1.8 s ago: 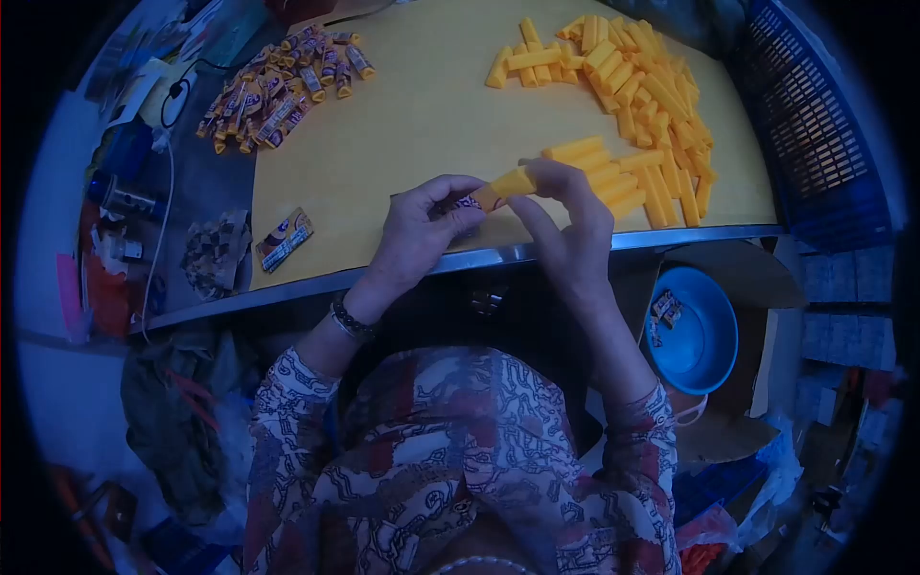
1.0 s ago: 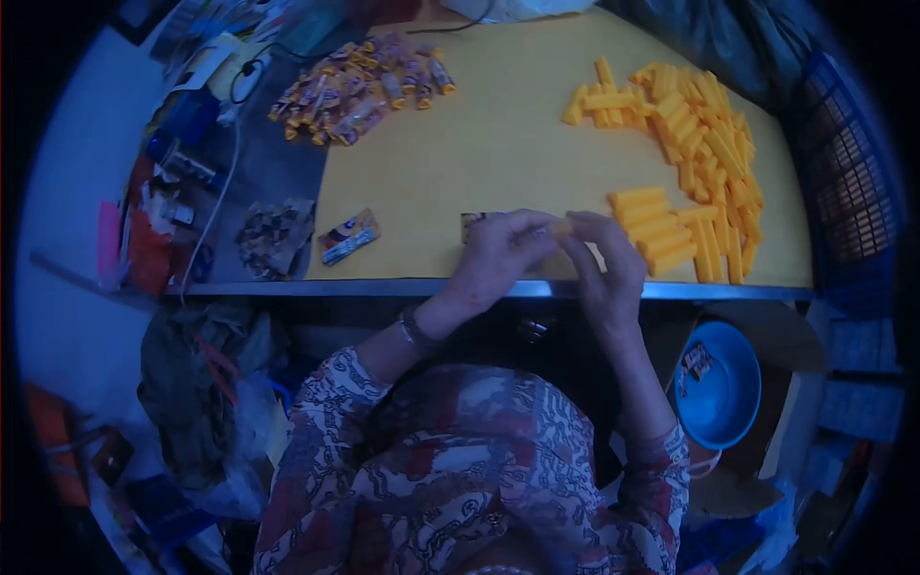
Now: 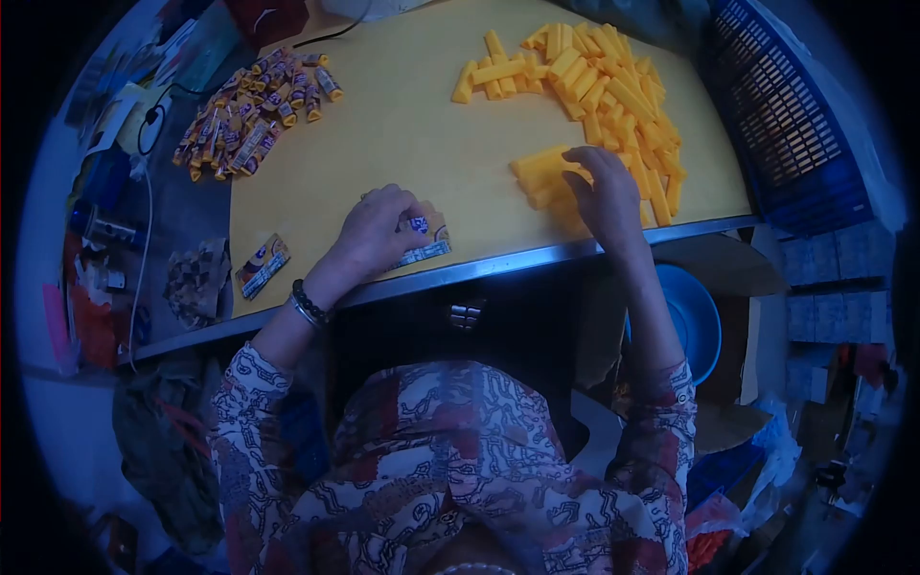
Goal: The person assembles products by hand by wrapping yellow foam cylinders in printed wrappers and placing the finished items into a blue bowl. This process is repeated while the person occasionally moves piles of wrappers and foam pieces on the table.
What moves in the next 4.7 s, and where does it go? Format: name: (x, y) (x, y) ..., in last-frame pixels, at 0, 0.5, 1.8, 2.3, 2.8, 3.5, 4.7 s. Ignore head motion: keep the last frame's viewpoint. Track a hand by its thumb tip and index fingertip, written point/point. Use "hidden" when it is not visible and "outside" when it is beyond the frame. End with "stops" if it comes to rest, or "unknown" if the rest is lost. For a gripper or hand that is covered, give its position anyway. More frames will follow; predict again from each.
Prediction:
yellow foam stick: (539, 160) (520, 159) (519, 167) (548, 218) (598, 234) (563, 234) (516, 226)
printed wrapper: (420, 229) (422, 222) (432, 205) (477, 221) (517, 232) (541, 246) (499, 234)
left hand: (424, 240)/(415, 219) (421, 225)/(418, 216) (421, 214)/(413, 219) (461, 224)/(450, 221) (489, 239)/(496, 227) (522, 254)/(527, 226) (503, 244)/(510, 216)
right hand: (570, 174)/(570, 158) (523, 169)/(516, 154) (524, 174)/(542, 149) (549, 232)/(572, 203) (589, 246)/(613, 222) (556, 249)/(580, 223) (522, 244)/(536, 220)

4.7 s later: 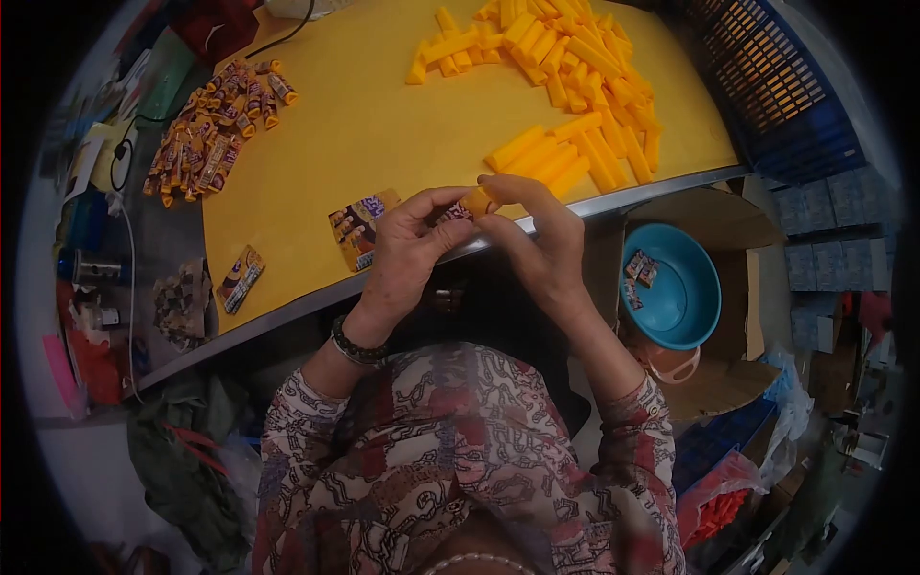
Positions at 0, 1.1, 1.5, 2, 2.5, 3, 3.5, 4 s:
yellow foam stick: (515, 147) (515, 147) (501, 155) (472, 139) (457, 172) (455, 184) (460, 180) (449, 202)
printed wrapper: hidden (366, 228) (389, 221) (382, 215) (377, 220) (380, 217) (380, 207) (384, 207)
left hand: (465, 223)/(470, 192) (315, 182)/(308, 156) (390, 224)/(377, 215) (382, 207)/(379, 205) (371, 221)/(368, 221) (383, 224)/(375, 230) (394, 221)/(378, 222) (397, 215)/(379, 212)
right hand: (485, 220)/(496, 193) (443, 229)/(438, 217) (513, 149)/(496, 138) (470, 150)/(456, 120) (455, 173)/(450, 144) (450, 192)/(458, 156) (459, 192)/(475, 156) (458, 220)/(492, 196)

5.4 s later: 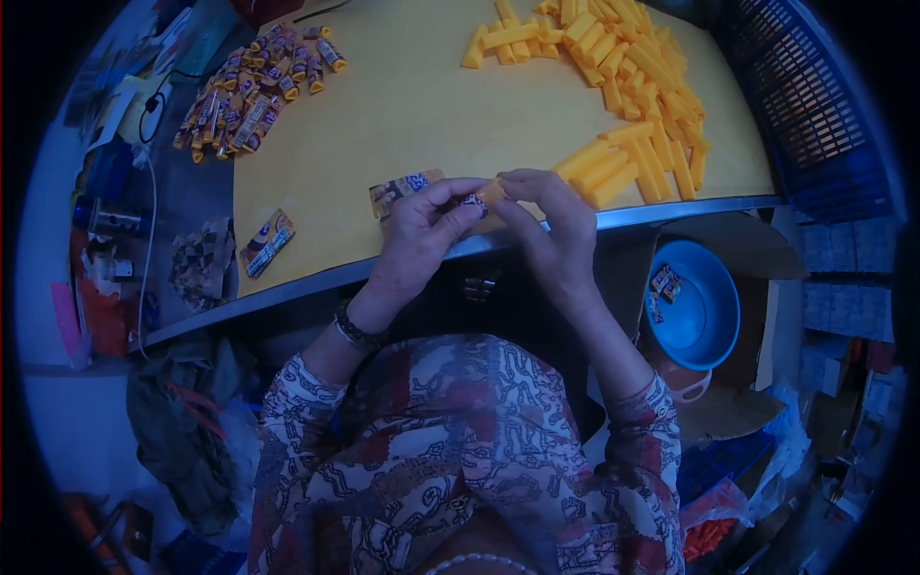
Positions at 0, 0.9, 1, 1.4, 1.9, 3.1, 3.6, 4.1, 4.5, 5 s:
yellow foam stick: (579, 158) (579, 158) (579, 158) (572, 162) (524, 167) (504, 181) (514, 187) (492, 189) (497, 190) (510, 193)
printed wrapper: hidden (417, 216) (417, 216) (441, 208) (443, 204) (447, 179) (456, 194) (468, 202) stops
left hand: (476, 209)/(486, 186) (266, 68)/(252, 43) (365, 157)/(356, 126) (439, 215)/(427, 195) (434, 192)/(436, 187) (448, 193)/(431, 186) (468, 212)/(472, 187) (474, 209)/(480, 180) (478, 211)/(484, 181) (485, 218)/(491, 188)
right hand: (502, 207)/(508, 190) (460, 222)/(457, 211) (493, 210)/(489, 201) (578, 178)/(565, 158) (524, 176)/(520, 157) (498, 197)/(511, 169) (515, 198)/(524, 159) (506, 207)/(517, 165) (510, 208)/(516, 169) (525, 199)/(529, 172)

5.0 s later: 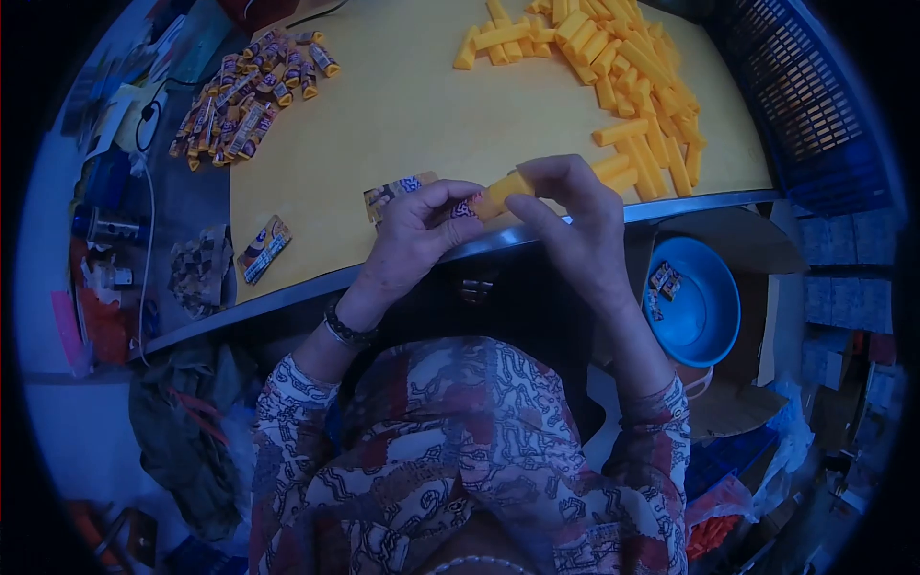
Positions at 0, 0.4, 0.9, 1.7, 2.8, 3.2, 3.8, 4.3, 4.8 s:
yellow foam stick: (502, 194) (485, 199) (471, 194) hidden hidden hidden hidden hidden hidden
left hand: (478, 220)/(484, 189) (475, 211)/(483, 192) (472, 203)/(483, 193) (198, 41)/(173, 21) unknown
right hand: (517, 200)/(521, 172) (497, 217)/(504, 194) (491, 207)/(495, 190) (462, 218)/(458, 193) (495, 227)/(488, 216) (601, 166)/(594, 157) (660, 54)/(668, 46) (606, 49)/(611, 38) (549, 104)/(553, 66)

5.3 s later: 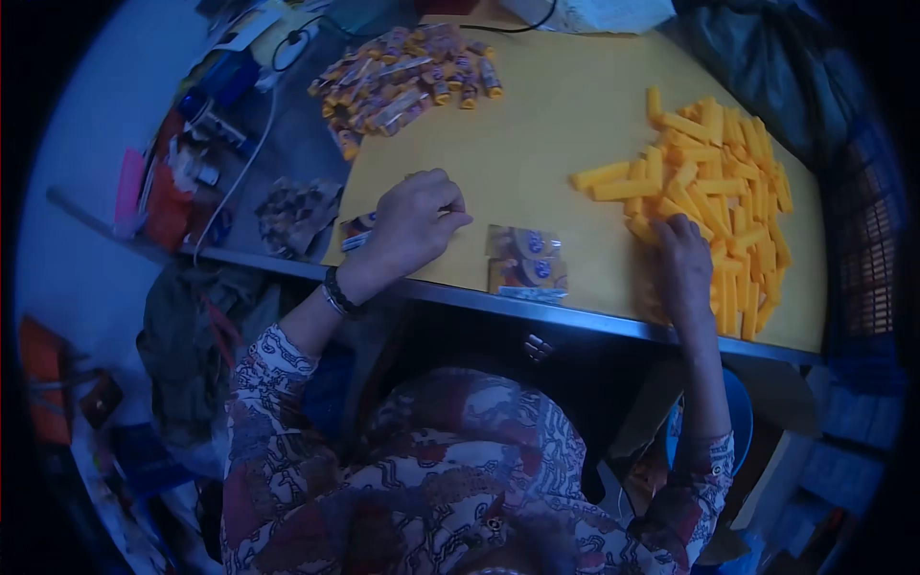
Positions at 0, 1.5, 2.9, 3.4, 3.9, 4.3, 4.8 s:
yellow foam stick: hidden (599, 273) (608, 257) (604, 245) (594, 231) (604, 244) (593, 246)
printed wrapper: (523, 241) (539, 246) (526, 229) (515, 210) (532, 223) (545, 238) (571, 248)
left hand: (459, 219)/(454, 212) (528, 247)/(522, 227) (523, 236)/(508, 226) (507, 211)/(500, 208) (530, 230)/(518, 225) (543, 249)/(547, 235) (570, 252)/(581, 234)
right hand: (654, 248)/(657, 227) (607, 284)/(610, 255) (624, 267)/(638, 249) (620, 268)/(638, 251) (608, 262)/(631, 243) (630, 254)/(639, 239) (590, 268)/(613, 239)

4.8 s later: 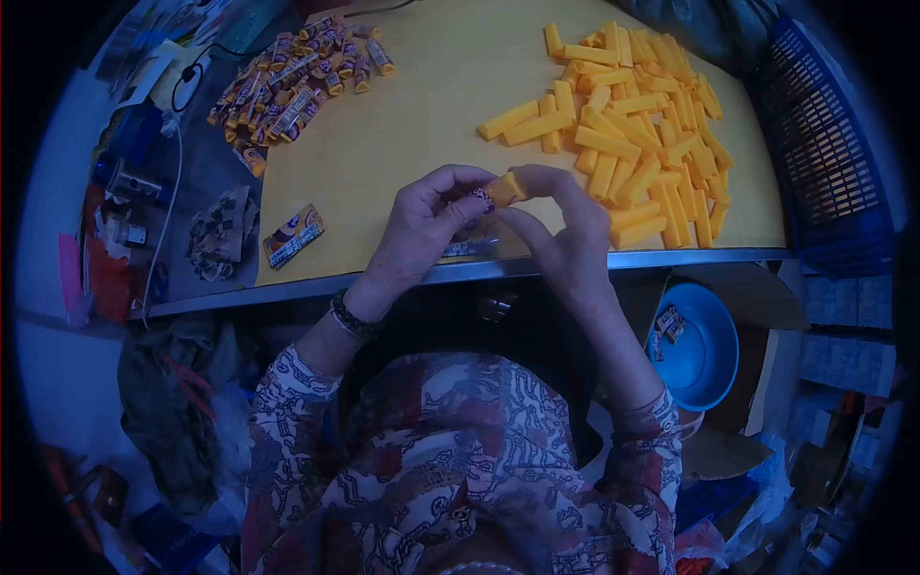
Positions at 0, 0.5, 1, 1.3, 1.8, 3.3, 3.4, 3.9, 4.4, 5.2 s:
yellow foam stick: (503, 190) (500, 192) (508, 200) (516, 204) (533, 196) (525, 208) (527, 206) (533, 197) (516, 192) (473, 152)
printed wrapper: (483, 198) (482, 203) (484, 210) (493, 216) (493, 210) (508, 216) (511, 217) (517, 212) (503, 204) (459, 166)
left hand: (483, 203)/(491, 181) (480, 202)/(490, 181) (483, 210)/(493, 186) (489, 214)/(499, 189) (501, 218)/(505, 192) (504, 214)/(517, 200) (502, 214)/(512, 198) (510, 201)/(522, 194) (494, 199)/(509, 187) (457, 159)/(476, 151)
right hand: (505, 213)/(523, 178) (499, 219)/(519, 174) (509, 219)/(529, 179) (524, 214)/(541, 183) (555, 204)/(565, 190) (538, 228)/(545, 206) (538, 226)/(545, 206) (543, 220)/(554, 205) (526, 216)/(536, 192) (484, 170)/(486, 145)

